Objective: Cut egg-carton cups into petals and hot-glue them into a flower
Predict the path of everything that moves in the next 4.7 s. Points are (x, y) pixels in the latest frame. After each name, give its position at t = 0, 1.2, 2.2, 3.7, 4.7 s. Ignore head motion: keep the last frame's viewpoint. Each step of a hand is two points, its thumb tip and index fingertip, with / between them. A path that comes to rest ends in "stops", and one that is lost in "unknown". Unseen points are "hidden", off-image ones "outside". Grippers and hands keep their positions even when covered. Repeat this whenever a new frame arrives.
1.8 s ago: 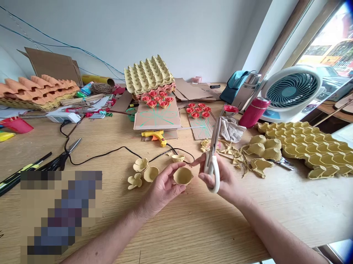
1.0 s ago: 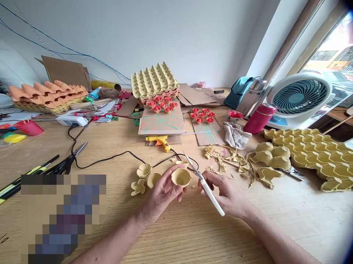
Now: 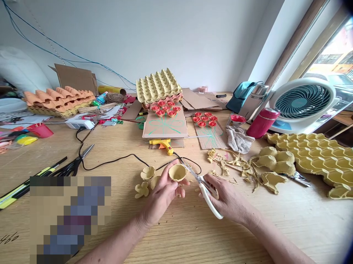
yellow egg-carton cup: (178, 173) (181, 182) (180, 176) (184, 184) (184, 185)
left hand: (179, 179)/(180, 162) (186, 190)/(177, 173) (184, 185)/(176, 169) (186, 193)/(183, 177) (179, 188)/(183, 180)

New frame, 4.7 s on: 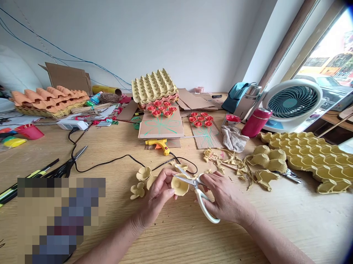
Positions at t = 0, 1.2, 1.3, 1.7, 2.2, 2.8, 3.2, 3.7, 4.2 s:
white-handled scissors: (200, 190) (200, 191) (200, 190) (201, 188) (201, 189) (202, 185) (210, 182) (203, 188) (201, 188)
yellow egg-carton cup: (180, 185) (178, 185) (177, 185) (178, 179) (181, 184) (176, 178) stops
left hand: (175, 187)/(179, 180) (172, 181)/(178, 179) (170, 179)/(177, 177) (181, 189)/(177, 173) (183, 192)/(182, 179) (172, 182)/(178, 172) (181, 187)/(181, 169) (181, 186)/(182, 171) (177, 183)/(181, 172)
right hand: (197, 197)/(203, 194) (199, 197)/(206, 197) (198, 197)/(207, 198) (200, 193)/(209, 196) (199, 195)/(207, 194) (201, 190)/(211, 193) (205, 182)/(207, 194) (198, 193)/(206, 195) (198, 195)/(206, 194)

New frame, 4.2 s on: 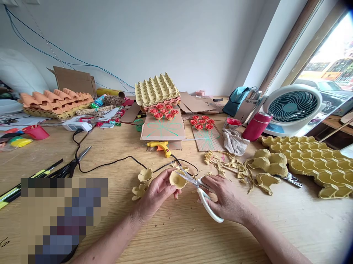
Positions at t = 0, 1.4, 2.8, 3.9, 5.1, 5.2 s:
white-handled scissors: (202, 191) (202, 191) (201, 193) (201, 197) (216, 189) (215, 190)
yellow egg-carton cup: (178, 179) (179, 185) (179, 190) hidden (176, 181) (176, 183)
left hand: (178, 185)/(182, 174) (176, 184)/(184, 176) (171, 182)/(183, 180) unknown
right hand: (199, 197)/(206, 196) (202, 198)/(209, 199) (202, 199)/(208, 198) (202, 203)/(210, 205) (221, 186)/(211, 206) (220, 189)/(212, 209)

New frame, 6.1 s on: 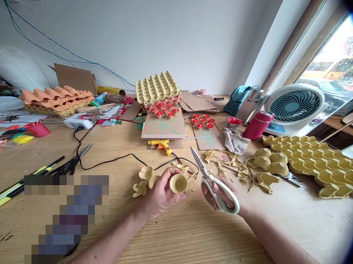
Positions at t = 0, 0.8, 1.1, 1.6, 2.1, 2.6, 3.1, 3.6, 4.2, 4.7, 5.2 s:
white-handled scissors: (212, 183) (199, 189) (198, 189) (198, 190) (200, 189) (202, 189) (204, 188) (216, 174) (217, 172) (215, 172) (219, 169)
yellow egg-carton cup: (178, 183) (175, 180) (177, 183) (178, 185) (178, 185) (177, 183) (177, 182) (183, 191) (169, 171) (172, 177) (172, 177)
left hand: (188, 195)/(182, 177) (186, 187)/(178, 172) (187, 191)/(183, 175) (186, 193)/(183, 176) (186, 194)/(185, 177) (186, 192)/(182, 176) (181, 185)/(179, 170) (188, 200)/(187, 184) (170, 174)/(171, 163) (174, 183)/(174, 171) (156, 161)/(159, 160)
right hand: (212, 186)/(205, 197) (198, 194)/(204, 195) (198, 196)/(203, 193) (199, 196)/(204, 194) (200, 196)/(208, 196) (201, 192)/(209, 196) (208, 190)/(199, 206) (217, 172)/(206, 186) (219, 172)/(207, 183) (216, 174)/(206, 185) (219, 170)/(208, 177)

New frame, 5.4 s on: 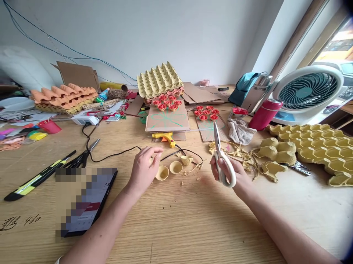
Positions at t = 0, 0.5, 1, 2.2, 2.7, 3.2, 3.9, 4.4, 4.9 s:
white-handled scissors: (221, 156) (212, 164) (213, 158) (209, 166) (213, 164) (212, 165) (212, 166) (215, 161) (210, 165)
ragged yellow egg-carton cup: (186, 160) (191, 157) (197, 171) (200, 184) (202, 186) (202, 185) (203, 189) (201, 178) (199, 182)
left hand: (160, 154)/(164, 155) (189, 163)/(190, 164) (195, 179)/(198, 181) (190, 176)/(193, 181) (190, 176)/(193, 179) (193, 176)/(196, 179) (193, 175)/(192, 178) (195, 175)/(195, 178) (191, 176)/(194, 179)
right hand: (217, 159)/(211, 166) (205, 170)/(210, 173) (204, 169)/(205, 166) (202, 184)/(207, 180) (204, 186)/(205, 174) (204, 188)/(208, 176) (206, 191)/(204, 177) (208, 184)/(207, 172) (201, 184)/(204, 176)

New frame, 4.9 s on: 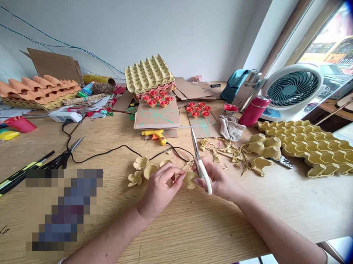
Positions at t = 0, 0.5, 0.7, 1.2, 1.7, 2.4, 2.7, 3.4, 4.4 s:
white-handled scissors: (201, 163) (201, 164) (203, 162) (204, 159) (204, 161) (206, 158) (201, 162) (208, 159) (197, 171)
ragged yellow egg-carton cup: (190, 180) (190, 180) (190, 180) (190, 178) (189, 180) (187, 173) (186, 180) (185, 170) (174, 160)
left hand: (181, 174)/(184, 177) (179, 171)/(179, 175) (180, 170)/(181, 172) (185, 170)/(183, 176) (183, 169)/(184, 174) (181, 171)/(183, 171) (182, 170)/(184, 176) (187, 174)/(185, 163) (170, 162)/(174, 152)
right hand: (191, 182)/(195, 173) (190, 185)/(195, 175) (192, 185)/(195, 172) (193, 180)/(196, 169) (193, 187)/(196, 172) (194, 181)/(196, 166) (191, 184)/(194, 172) (194, 172)/(195, 165) (191, 179)/(198, 176)

